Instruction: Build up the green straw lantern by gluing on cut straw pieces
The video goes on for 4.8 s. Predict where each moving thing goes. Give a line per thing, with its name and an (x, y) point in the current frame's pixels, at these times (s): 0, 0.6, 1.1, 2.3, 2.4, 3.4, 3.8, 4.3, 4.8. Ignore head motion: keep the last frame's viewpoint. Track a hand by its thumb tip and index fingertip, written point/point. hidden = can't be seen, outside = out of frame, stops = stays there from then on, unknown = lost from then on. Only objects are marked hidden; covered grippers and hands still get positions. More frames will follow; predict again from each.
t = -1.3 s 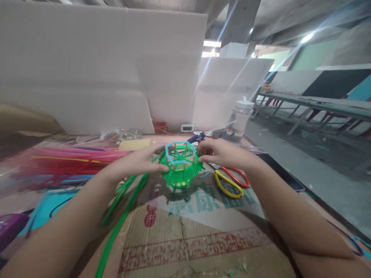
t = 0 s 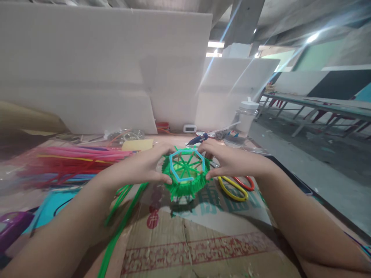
green straw lantern with blue rim: (186, 171) (186, 175) (186, 177) (186, 178) (186, 179) (185, 162) (184, 161) (186, 162) (190, 164)
left hand: (173, 181)/(177, 157) (171, 185)/(178, 161) (171, 189)/(173, 165) (167, 188)/(173, 166) (167, 188)/(173, 166) (168, 161)/(175, 142) (163, 146)/(164, 137) (187, 153)/(185, 153) (198, 145)/(192, 146)
right hand: (203, 177)/(196, 157) (207, 180)/(199, 163) (206, 180)/(198, 164) (213, 155)/(197, 159) (212, 156)/(197, 158) (213, 175)/(208, 180) (217, 161)/(216, 163) (203, 150)/(201, 154) (204, 143)/(203, 146)

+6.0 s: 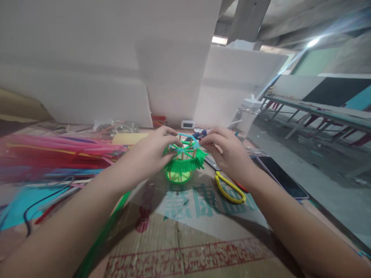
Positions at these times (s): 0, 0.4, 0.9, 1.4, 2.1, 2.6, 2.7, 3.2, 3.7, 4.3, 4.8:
green straw lantern with blue rim: (181, 160) (181, 159) (180, 160) (179, 159) (180, 159) (182, 159) (182, 159) (182, 160) (181, 160) (186, 161) (188, 163)
short light blue straw piece: hidden hidden hidden hidden hidden hidden hidden hidden hidden (195, 140) (202, 142)
left hand: (176, 150)/(184, 147) (177, 150)/(180, 149) (176, 150)/(178, 151) (176, 149)/(178, 150) (178, 149)/(179, 150) (184, 148)/(180, 150) (184, 148)/(180, 151) (183, 148)/(179, 151) (183, 148)/(181, 150) (193, 147)/(197, 145) (199, 150)/(202, 153)
right hand: (205, 143)/(200, 147) (201, 146)/(196, 151) (192, 145)/(187, 151) (192, 147)/(185, 151) (193, 147)/(184, 152) (199, 143)/(194, 145) (202, 143)/(200, 145) (197, 149)/(193, 151) (197, 149)/(194, 151) (201, 145)/(199, 148) (204, 146)/(204, 152)

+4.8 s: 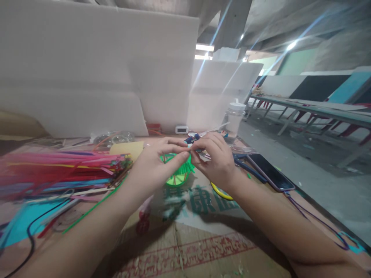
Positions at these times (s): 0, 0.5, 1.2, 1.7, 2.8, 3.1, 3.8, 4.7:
scissors with red and yellow handles: (219, 188) (219, 188) (220, 162) (223, 179) (219, 188) (219, 190) (226, 167) (218, 151)
short light blue straw piece: (190, 146) (184, 149) (183, 143) (189, 149) (199, 159) (199, 160) (159, 132) (169, 155)
left hand: (188, 153)/(191, 156) (182, 150)/(180, 156) (184, 145)/(182, 141) (192, 148)/(187, 154) (196, 165)/(192, 166) (197, 165)/(192, 166) (157, 134)/(160, 134) (168, 154)/(169, 150)
right hand: (192, 149)/(192, 155) (207, 159)/(202, 151) (220, 168)/(215, 154) (209, 184)/(212, 164) (211, 201)/(203, 176) (213, 202)/(203, 178) (214, 170)/(214, 158) (210, 165)/(213, 146)

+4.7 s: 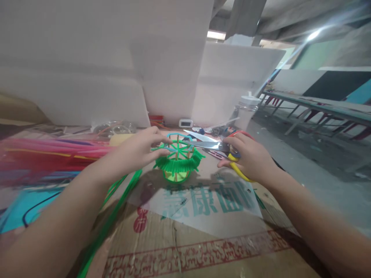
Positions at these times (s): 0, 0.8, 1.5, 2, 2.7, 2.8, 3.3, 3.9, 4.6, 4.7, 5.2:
scissors with red and yellow handles: (227, 150) (222, 150) (222, 151) (222, 150) (222, 150) (222, 150) (223, 150) (222, 150) (224, 151) (220, 154) (215, 164)
left hand: (170, 149)/(172, 144) (174, 147)/(171, 150) (176, 149)/(174, 150) (176, 149)/(173, 151) (175, 149)/(173, 151) (176, 149)/(173, 151) (176, 149)/(174, 152) (176, 150)/(173, 153) (166, 149)/(167, 151) (167, 149)/(167, 149) (151, 135)/(159, 139)
right hand: (215, 163)/(220, 144) (211, 157)/(219, 144) (213, 154)/(219, 145) (213, 155)/(220, 145) (213, 154)/(220, 143) (212, 155)/(220, 142) (213, 154)/(220, 141) (213, 155)/(219, 142) (215, 153)/(218, 145) (215, 158)/(213, 150) (210, 167)/(207, 153)

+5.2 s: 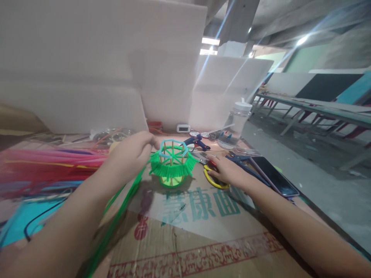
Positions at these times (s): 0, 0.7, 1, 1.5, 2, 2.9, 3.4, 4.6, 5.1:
dark blue hot glue gun: (197, 142) (194, 139) (195, 136) (198, 125) (225, 113) (178, 133) (176, 134) (177, 134) (198, 132)
left hand: (150, 145)/(158, 147) (157, 141)/(159, 145) (160, 146)/(161, 148) (161, 153)/(165, 154) (161, 154)/(162, 158) stops
right hand: (208, 171)/(204, 158) (194, 147)/(196, 143) (196, 144)/(198, 145) (203, 143)/(203, 143) (237, 128)/(236, 131) (200, 157)/(199, 154) (198, 157)/(198, 156) (199, 159)/(199, 154) (209, 150)/(210, 149)

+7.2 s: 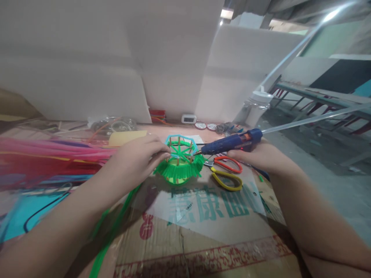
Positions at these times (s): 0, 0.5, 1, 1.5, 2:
dark blue hot glue gun: (232, 143) (232, 142) (234, 146) (221, 124) (200, 131)
left hand: (170, 152)/(170, 155) (169, 153)/(169, 156) (170, 152)/(169, 155) (155, 142)/(166, 137) (153, 141)/(164, 135)
right hand: (225, 153)/(220, 147) (221, 153)/(219, 147) (225, 156)/(226, 151) (216, 131)/(213, 134) (198, 136)/(199, 134)

